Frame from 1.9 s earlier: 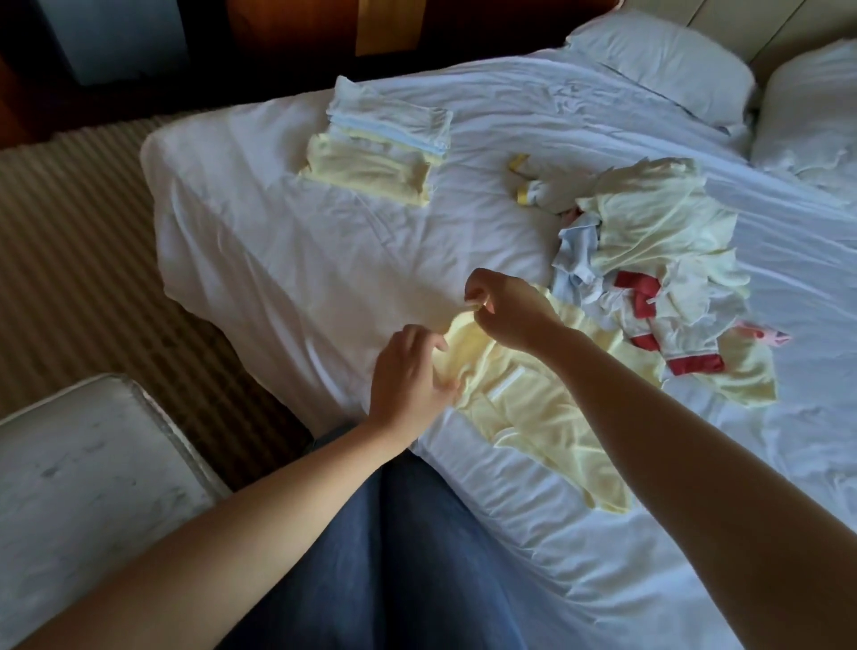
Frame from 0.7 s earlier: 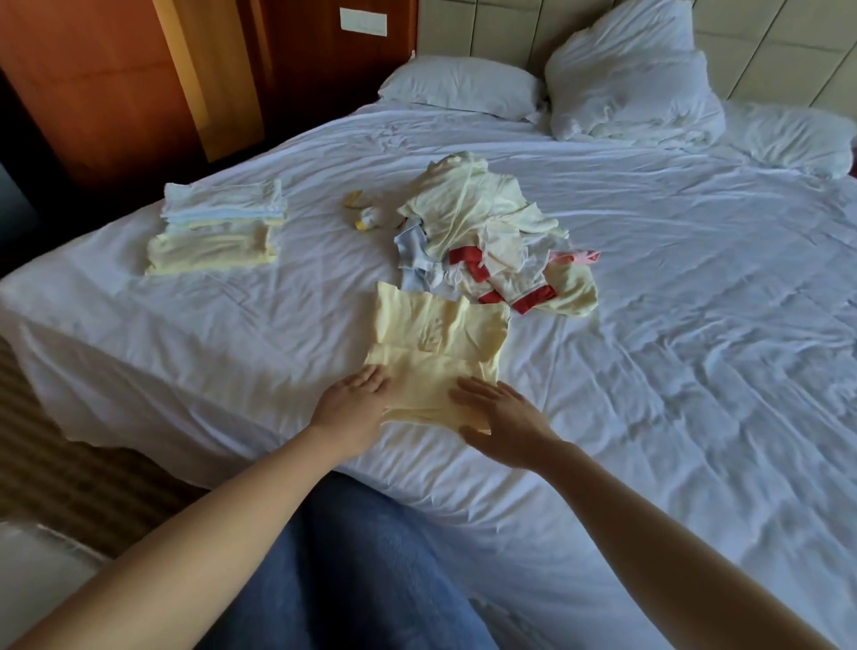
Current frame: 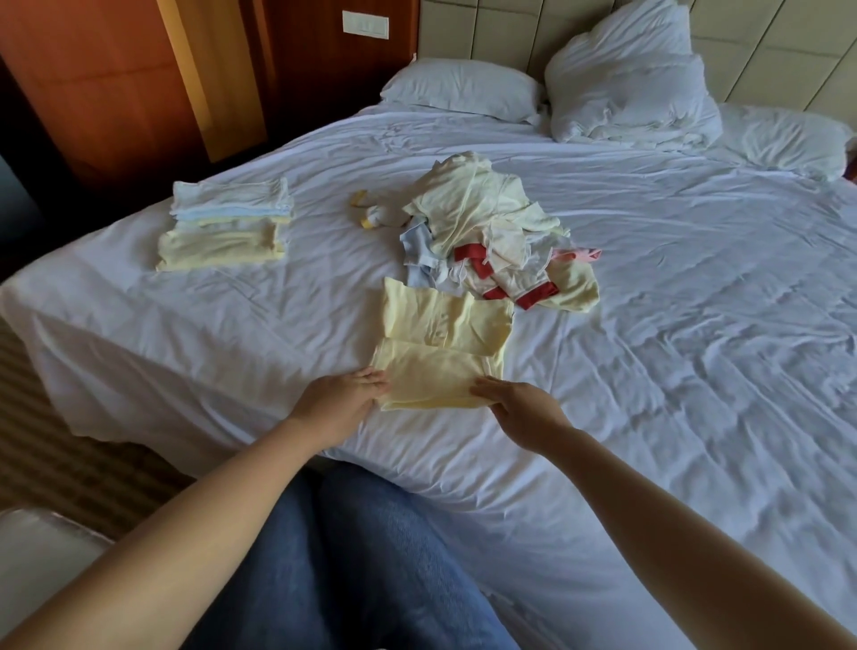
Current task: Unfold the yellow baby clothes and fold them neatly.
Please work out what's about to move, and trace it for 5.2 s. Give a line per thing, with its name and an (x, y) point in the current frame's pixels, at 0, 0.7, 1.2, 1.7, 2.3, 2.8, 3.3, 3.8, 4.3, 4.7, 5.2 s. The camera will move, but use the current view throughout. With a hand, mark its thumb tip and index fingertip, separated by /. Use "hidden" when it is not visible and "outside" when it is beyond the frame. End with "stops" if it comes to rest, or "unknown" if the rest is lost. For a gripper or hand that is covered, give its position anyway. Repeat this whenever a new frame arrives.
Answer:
yellow baby top: (441, 348) (444, 373) (446, 358) (441, 367) (444, 364) (440, 364) (444, 362) (351, 324) (229, 237) (214, 220) (221, 236)
left hand: (374, 394)/(395, 375) (395, 337)/(385, 341) (390, 313)/(382, 316) (385, 343)/(389, 318) (428, 367)/(422, 337) (401, 362)/(395, 338) (391, 357)/(392, 329) (287, 327)/(288, 287) (166, 239)/(156, 202) (162, 222)/(153, 191) (179, 242)/(179, 219)
right hand: (488, 396)/(469, 381) (509, 357)/(504, 367) (513, 324)/(511, 331) (502, 343)/(503, 329) (465, 368)/(470, 338) (479, 370)/(490, 347) (494, 366)/(488, 343) (408, 326)/(401, 296) (282, 235)/(281, 203) (263, 216)/(261, 191) (258, 233)/(257, 212)

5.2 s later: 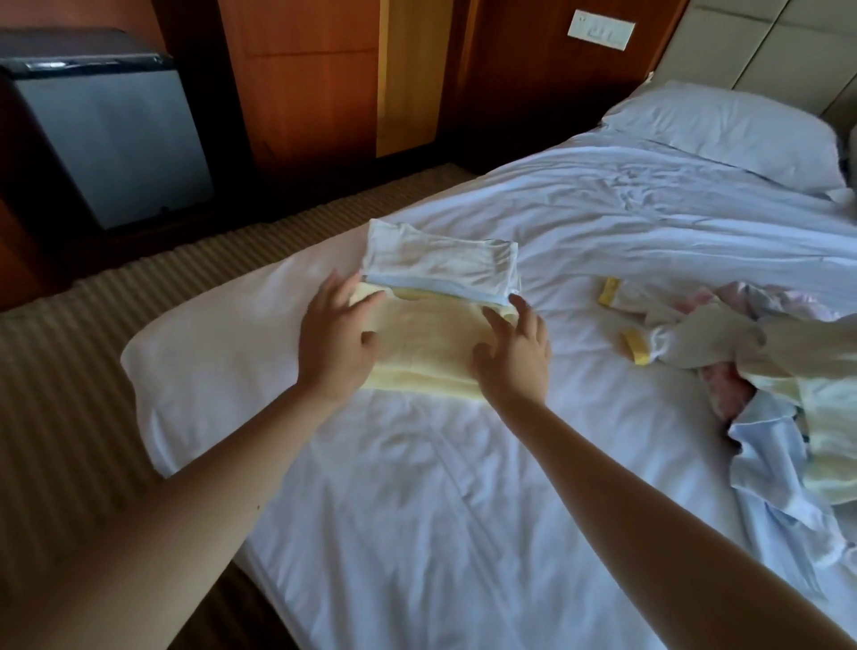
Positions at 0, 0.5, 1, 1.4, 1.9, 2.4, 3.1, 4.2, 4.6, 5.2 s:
pale yellow baby wrap shirt: (817, 389) (817, 389) (817, 389) (817, 389) (817, 389) (846, 405) outside outside outside outside
left hand: (366, 334)/(374, 295) (407, 351)/(392, 314) (478, 472)/(479, 403) outside outside outside outside outside outside outside
right hand: (483, 347)/(485, 307) (438, 359)/(443, 323) (578, 477)/(558, 414) outside outside outside outside outside outside outside

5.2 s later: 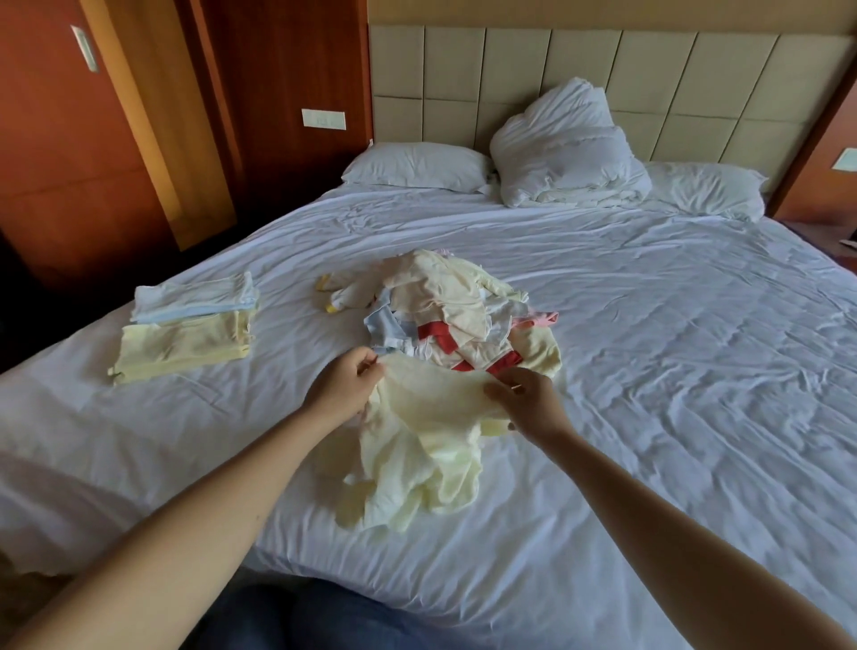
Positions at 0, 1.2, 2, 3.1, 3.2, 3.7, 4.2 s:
pale yellow baby wrap shirt: (420, 436) (432, 439) (432, 444) (429, 383) (425, 378) (433, 347) (408, 368)
left hand: (383, 365)/(379, 374) (374, 488)/(381, 481) (387, 500)/(389, 493) (360, 349)/(362, 348) (361, 321)/(359, 317) (360, 256)/(345, 260) (318, 382)/(312, 390)
right hand: (489, 387)/(487, 384) (487, 496)/(478, 489) (487, 508)/(480, 498) (508, 364)/(506, 362) (510, 337)/(512, 339) (520, 251)/(518, 256) (479, 375)/(478, 377)

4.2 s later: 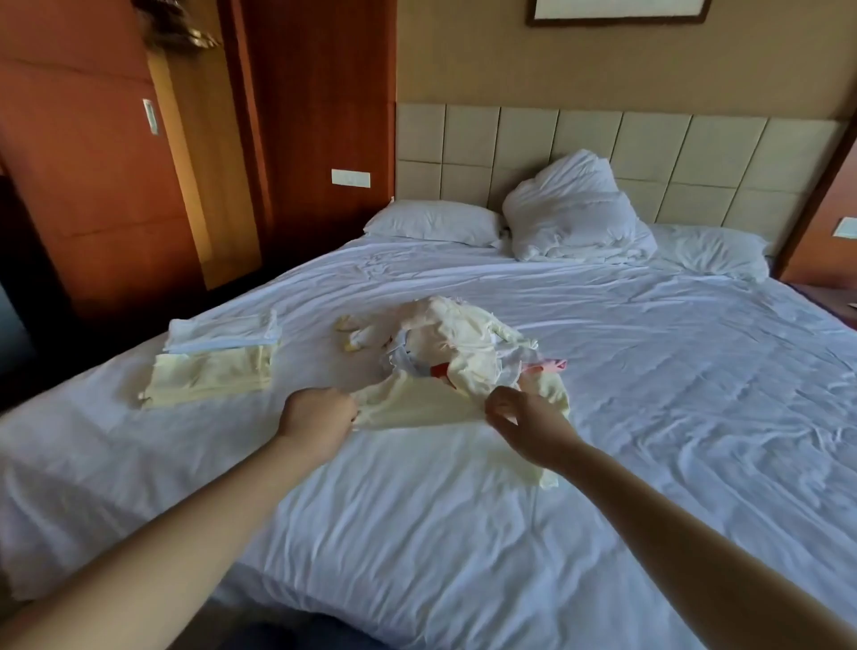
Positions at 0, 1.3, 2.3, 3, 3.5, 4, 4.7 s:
pale yellow baby wrap shirt: (422, 406) (412, 475) (420, 479) (421, 481) (425, 483) (407, 472) (397, 470)
left hand: (337, 414)/(330, 422) (482, 530)/(479, 532) (479, 553)/(471, 551) (507, 519)/(515, 517) (531, 544)/(514, 523) (479, 523)/(460, 503) (439, 492)/(424, 502)
right hand: (489, 414)/(487, 416) (515, 536)/(505, 508) (563, 554)/(544, 561) (568, 512)/(576, 503) (608, 518)/(594, 501) (497, 460)/(477, 447) (431, 431)/(437, 435)

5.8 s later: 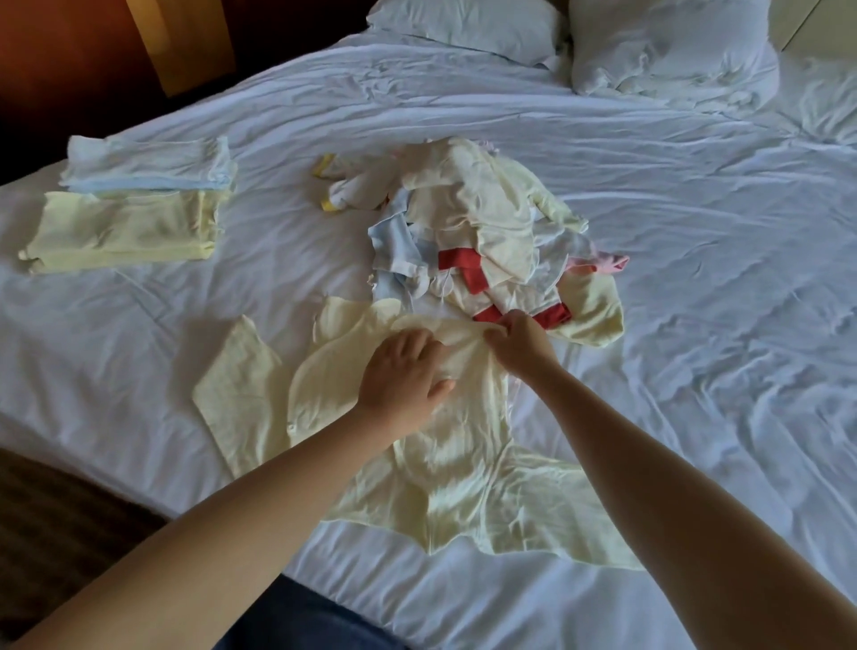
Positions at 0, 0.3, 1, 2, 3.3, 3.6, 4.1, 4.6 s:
pale yellow baby wrap shirt: (415, 436) (419, 442) (408, 419) (409, 432) (409, 431) (405, 439) stops
left hand: (450, 379)/(434, 358) (456, 380)/(444, 338) (407, 487)/(447, 473) (467, 525)/(455, 524) (515, 508)/(517, 467) (518, 533)/(513, 453) (503, 543)/(489, 451) (340, 407)/(340, 389)
right hand: (495, 333)/(496, 341) (505, 341)/(504, 334) (467, 526)/(477, 502) (557, 541)/(550, 504) (653, 489)/(622, 454) (633, 490)/(607, 432) (527, 500)/(538, 443) (417, 398)/(398, 368)

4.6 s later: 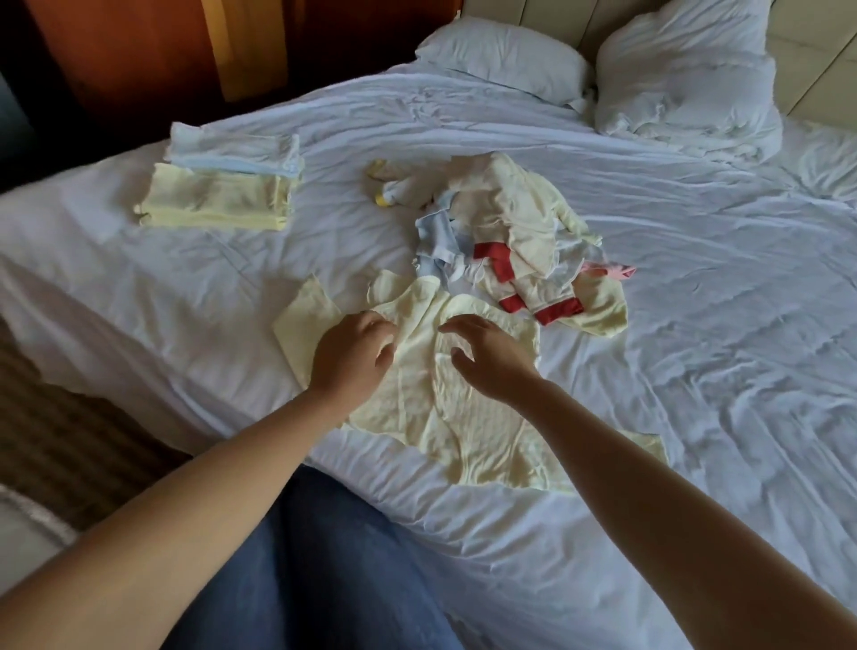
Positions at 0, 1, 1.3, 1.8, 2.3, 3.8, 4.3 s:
pale yellow baby wrap shirt: (435, 385) (431, 366) (442, 380) (450, 363) (449, 350) (435, 400) (416, 393)
left hand: (388, 351)/(390, 337) (376, 304)/(365, 276) (417, 342)/(422, 306) (445, 406)/(467, 371) (453, 394)/(461, 384) (336, 390)/(344, 380) (334, 400)/(342, 381)
right hand: (453, 347)/(439, 324) (441, 264)/(432, 261) (472, 285)/(465, 279) (508, 355)/(484, 352) (494, 327)/(490, 306) (385, 347)/(375, 317) (317, 326)/(275, 329)

